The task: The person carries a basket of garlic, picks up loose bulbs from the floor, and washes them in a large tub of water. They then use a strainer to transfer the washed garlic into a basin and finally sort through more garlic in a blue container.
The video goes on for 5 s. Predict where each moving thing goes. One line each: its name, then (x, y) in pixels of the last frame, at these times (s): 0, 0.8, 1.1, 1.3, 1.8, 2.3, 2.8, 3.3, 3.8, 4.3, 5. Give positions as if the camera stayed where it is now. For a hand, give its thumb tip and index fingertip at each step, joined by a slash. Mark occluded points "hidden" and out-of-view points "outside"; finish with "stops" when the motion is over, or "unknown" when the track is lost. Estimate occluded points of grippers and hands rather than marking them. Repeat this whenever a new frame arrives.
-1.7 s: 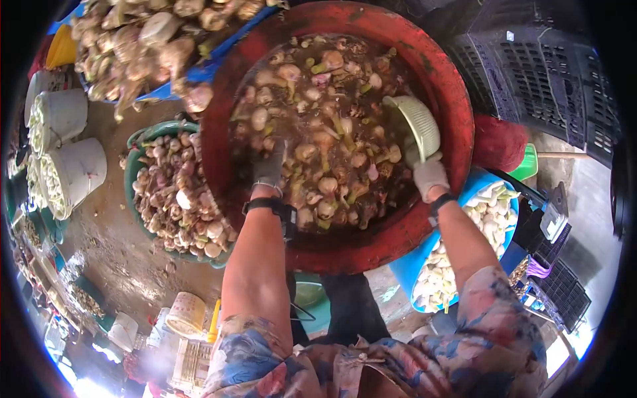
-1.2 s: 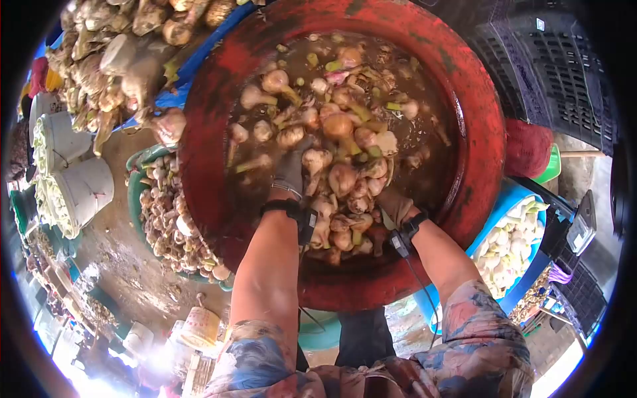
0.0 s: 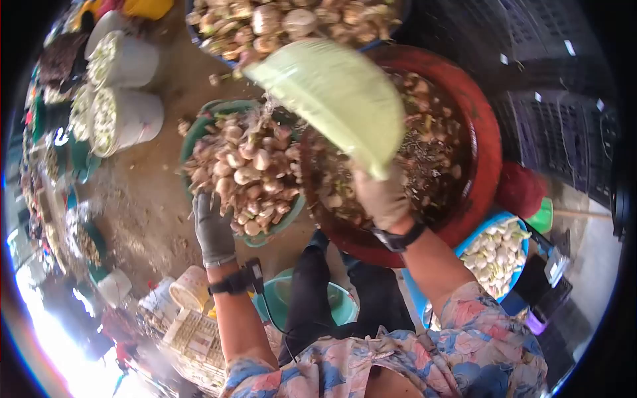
pale green plastic strainer: (333, 99) (408, 143) (421, 152) (425, 168) (283, 180) (242, 137) (341, 137) (359, 169) hidden hidden hidden
garlic bulb: hidden hidden hidden hidden hidden (182, 127) (182, 127) (182, 127) (182, 127) (181, 125) (151, 151)
left hand: (229, 200)/(217, 182) (377, 124)/(380, 130) (390, 126)/(391, 126) (395, 139)/(388, 123) (181, 212)/(197, 175) (210, 189)/(207, 185) (246, 203)/(240, 178) (205, 207)/(198, 198) (189, 239)/(186, 244) (201, 239)/(202, 239) (170, 200)/(169, 191)
right hand: (356, 162)/(371, 135) (398, 175)/(399, 170) (407, 178)/(404, 180) (412, 198)/(404, 196) (284, 224)/(283, 208) (251, 176)/(267, 173) (325, 177)/(320, 178) (361, 193)/(370, 195) (156, 152)/(160, 136) (182, 140)/(186, 127) (151, 155)/(155, 148)

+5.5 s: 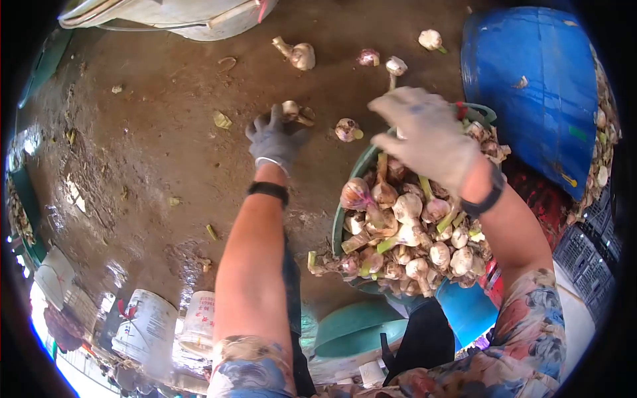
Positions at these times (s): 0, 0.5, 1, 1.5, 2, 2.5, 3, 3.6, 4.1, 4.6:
green basin heaped with garlic: (413, 207) (413, 207) (413, 207) (413, 207) (422, 202) (414, 206) (377, 213) (166, 201) (189, 176) (180, 180)
garlic bulb: (292, 109) (277, 103) (426, 242) hidden hidden hidden hidden hidden hidden hidden
left hand: (302, 133)/(277, 107) (293, 118)/(289, 97) (413, 246)/(417, 194) (440, 273)/(446, 250) (326, 192)/(320, 184) (345, 205)/(333, 199) (286, 234)/(279, 228) (91, 222)/(93, 214) (194, 286)/(196, 280) (199, 285)/(203, 279)
right hand: (387, 138)/(385, 112) (342, 120)/(343, 119) (436, 187)/(421, 171) (515, 230)/(519, 215) (481, 235)/(478, 231) (465, 243)/(460, 233) (454, 239)/(443, 230) (269, 231)/(264, 219) (268, 237)/(272, 242) (238, 76)/(248, 53)

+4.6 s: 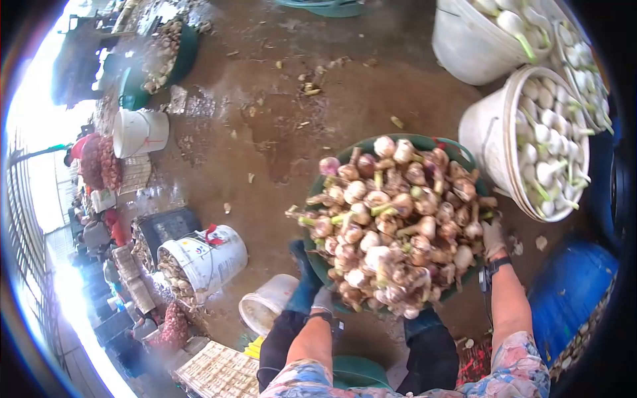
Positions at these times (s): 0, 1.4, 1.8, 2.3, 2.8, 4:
green basin heaped with garlic: (398, 224) (257, 76) (262, 69) (262, 67) (227, 38) outside
green basin with red-tied handles: (320, 6) (320, 6) (320, 6) (320, 6) (320, 6) outside
left hand: (334, 283)/(336, 280) (213, 103)/(214, 109) (210, 105)/(212, 110) (205, 100)/(208, 106) (187, 75)/(190, 77) outside
right hand: (483, 220)/(489, 209) (314, 85)/(314, 86) (324, 76)/(325, 77) (330, 99)/(330, 97) (264, 37)/(271, 42) outside

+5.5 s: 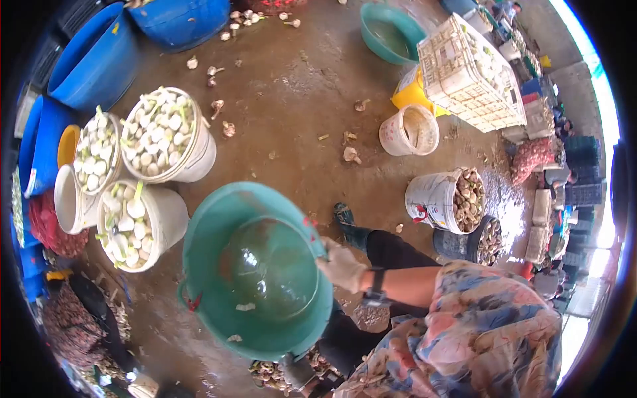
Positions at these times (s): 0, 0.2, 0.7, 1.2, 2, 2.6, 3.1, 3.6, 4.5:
green basin with red-tied handles: (259, 271) (294, 214) (347, 46) outside outside (266, 33) (247, 49) (235, 25) (235, 25)
left hand: (285, 354)/(281, 346) (308, 319)/(297, 306) (326, 90)/(314, 84) outside outside (265, 45)/(269, 50) (269, 53)/(263, 59) outside outside
right hand: (319, 259)/(317, 248) (376, 195)/(375, 186) (430, 51)/(428, 51) outside outside (315, 2)/(314, 6) (290, 19)/(295, 24) outside outside

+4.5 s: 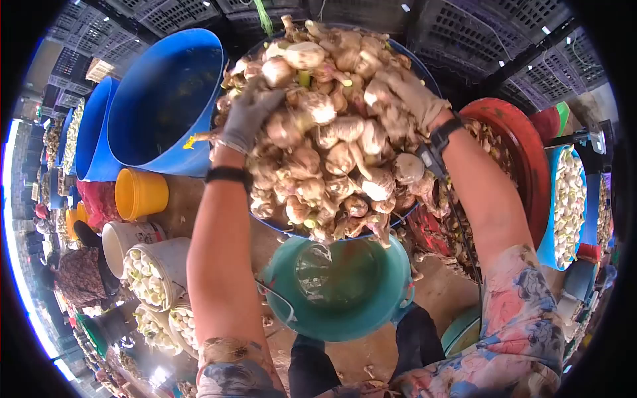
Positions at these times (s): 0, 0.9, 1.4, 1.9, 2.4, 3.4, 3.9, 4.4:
left hand: (280, 95)/(264, 78) (290, 53)/(266, 49) (295, 64)/(284, 62) (332, 135)/(310, 132) (242, 156)/(222, 140) (364, 291)/(364, 255) (273, 177)/(239, 160) (271, 174)/(238, 158)
right hand: (379, 74)/(376, 67) (348, 36)/(368, 31) (337, 55)/(331, 53) (342, 122)/(344, 115) (435, 110)/(448, 97) (375, 281)/(367, 235) (364, 107)/(376, 89) (312, 153)/(314, 137)

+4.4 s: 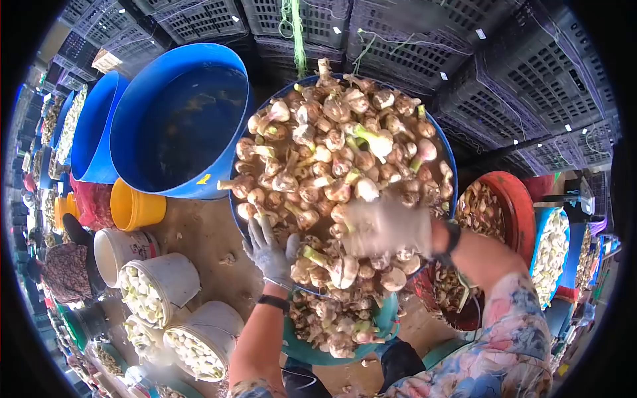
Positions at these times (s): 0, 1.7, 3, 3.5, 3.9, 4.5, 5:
pale green plastic strainer: (476, 255) (476, 255) (476, 255) (476, 255) (476, 255) (472, 255) (503, 218)
green basin with red-tied handles: (338, 318) (338, 318) (338, 318) (338, 318) (338, 318) (335, 314) (368, 325)
left hand: (294, 235)/(263, 216) (345, 344)/(341, 329) (336, 347)/(321, 332) (370, 258)/(353, 236) (369, 342)/(357, 335) (400, 340)/(388, 333) (437, 294)/(418, 291)
right hand: (351, 247)/(348, 222) (368, 335)/(357, 311) (411, 341)/(410, 323) (448, 317)/(452, 310) (451, 313)/(453, 308) (471, 274)/(465, 276) (497, 243)/(504, 238)

